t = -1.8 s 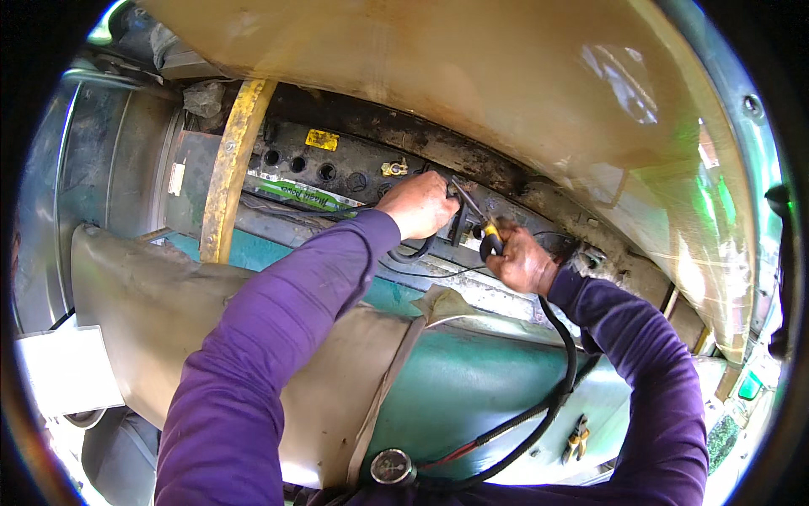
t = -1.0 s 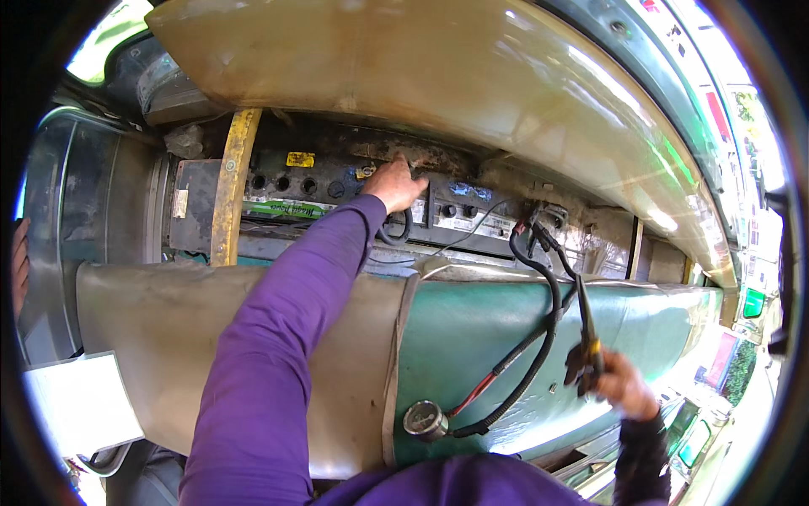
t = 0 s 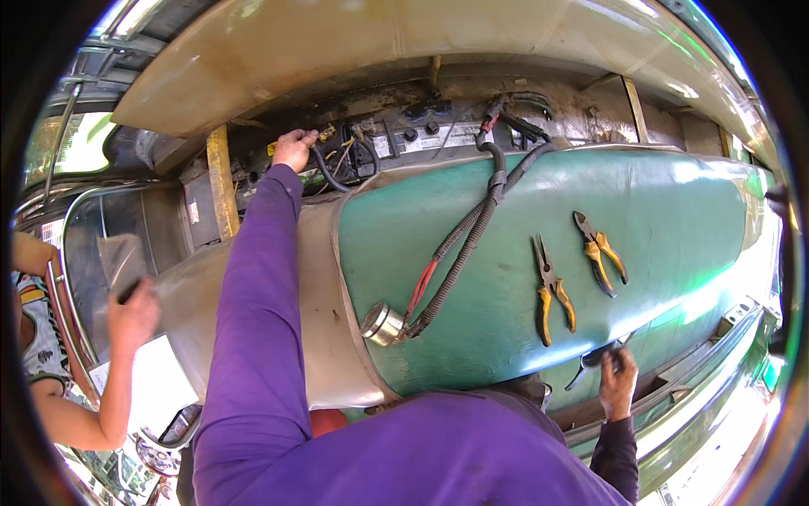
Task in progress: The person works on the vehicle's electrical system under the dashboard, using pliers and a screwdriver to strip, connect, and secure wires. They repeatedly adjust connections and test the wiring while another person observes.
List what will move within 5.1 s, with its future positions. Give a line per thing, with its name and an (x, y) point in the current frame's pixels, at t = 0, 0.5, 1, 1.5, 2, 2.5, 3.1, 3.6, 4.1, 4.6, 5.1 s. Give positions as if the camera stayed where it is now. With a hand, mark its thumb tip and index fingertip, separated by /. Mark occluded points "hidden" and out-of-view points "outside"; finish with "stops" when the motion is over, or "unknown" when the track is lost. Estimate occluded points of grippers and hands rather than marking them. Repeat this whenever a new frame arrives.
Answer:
small silver wrench: hidden hidden (540, 314) (546, 319) (584, 255) (343, 112) (342, 119) (349, 115) (340, 116) (335, 107) (329, 120)
left hand: (316, 131)/(308, 139) (297, 187)/(284, 174) (347, 421)/(337, 405) (370, 394)/(357, 374) (308, 171)/(307, 159) (307, 158)/(302, 157) (327, 143)/(324, 132) stops
right hand: (605, 354)/(607, 356) (540, 360)/(541, 356) (541, 333)/(543, 330) (553, 332)/(555, 326) (604, 284)/(594, 259) (365, 115)/(363, 108) (351, 119)/(355, 116) (361, 112)/(352, 107) (358, 118)/(350, 114) (341, 116)/(346, 107) (339, 126)/(345, 119)

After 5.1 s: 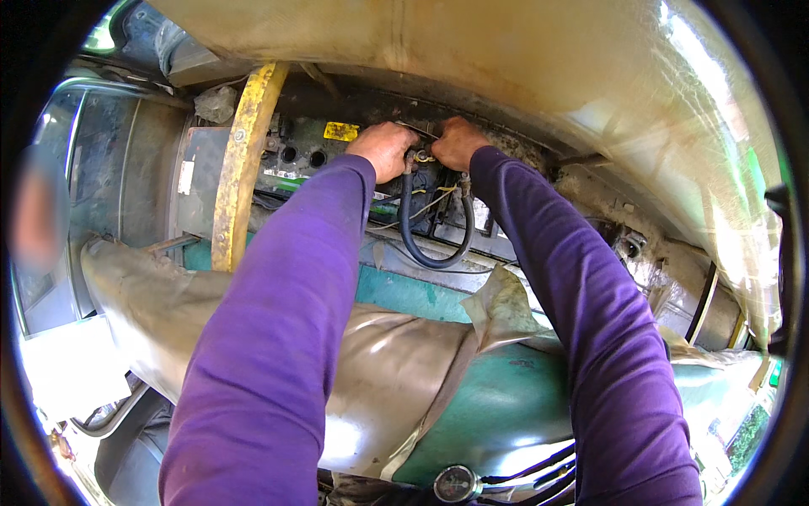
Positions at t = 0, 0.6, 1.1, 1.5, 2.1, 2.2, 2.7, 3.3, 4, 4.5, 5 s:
small silver wrench: (421, 130) (420, 130) (437, 132) (440, 139) (444, 147) (444, 147) (433, 133) (420, 128) hidden hidden (460, 160)
left hand: (409, 162)/(409, 147) (399, 161)/(406, 149) (400, 163)/(406, 150) (411, 165)/(404, 139) (407, 162)/(402, 146) (406, 161)/(401, 148) (402, 161)/(400, 145) (398, 166)/(397, 149) (392, 154)/(397, 141) (404, 153)/(400, 135) (415, 148)/(407, 146)
right hand: (432, 147)/(439, 140) (432, 145)/(441, 142) (452, 146)/(460, 140) (441, 135)/(442, 131) (476, 158)/(467, 148) (477, 165)/(467, 152) (445, 161)/(456, 137) (430, 153)/(438, 148) (434, 158)/(436, 155) (431, 155)/(433, 155) (495, 178)/(495, 173)

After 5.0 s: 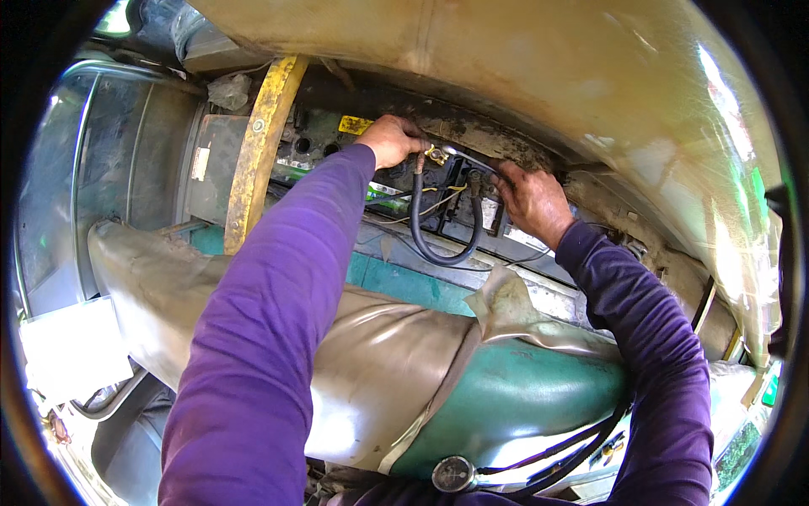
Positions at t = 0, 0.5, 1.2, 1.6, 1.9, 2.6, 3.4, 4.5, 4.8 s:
small silver wrench: (471, 161) (459, 146) (453, 157) (485, 153) (465, 154) (453, 143) hidden hidden hidden
left hand: (428, 146)/(420, 143) (428, 146)/(420, 151) (426, 146)/(417, 150) (439, 156)/(419, 157) (444, 166)/(415, 151) (445, 167)/(417, 148) (445, 171)/(434, 143) (442, 166)/(434, 140) (444, 162)/(440, 139)
right hand: (505, 180)/(505, 175) (501, 183)/(491, 162) (496, 181)/(478, 156) (510, 183)/(508, 164) (493, 194)/(493, 180) (477, 172)/(478, 162) (440, 160)/(438, 153) (441, 161)/(446, 153) (438, 144)/(432, 133)

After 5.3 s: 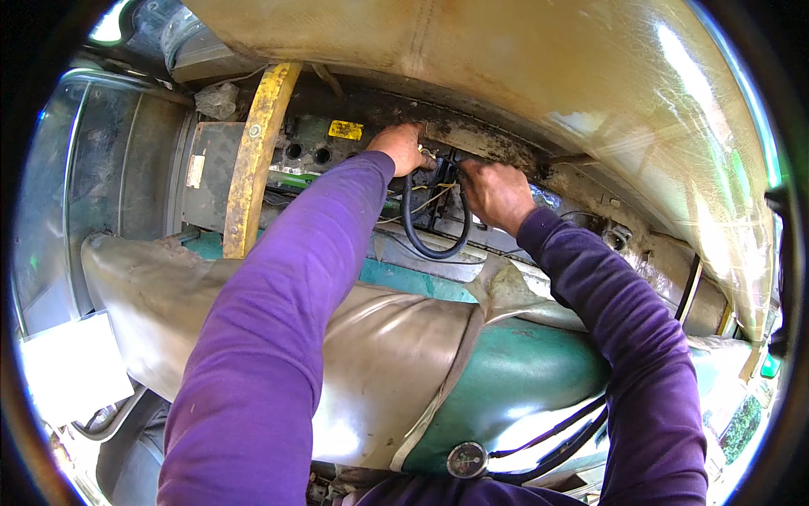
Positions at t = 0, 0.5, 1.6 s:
right hand: (471, 185)/(472, 177) (425, 155)/(428, 148) (472, 174)/(475, 167)

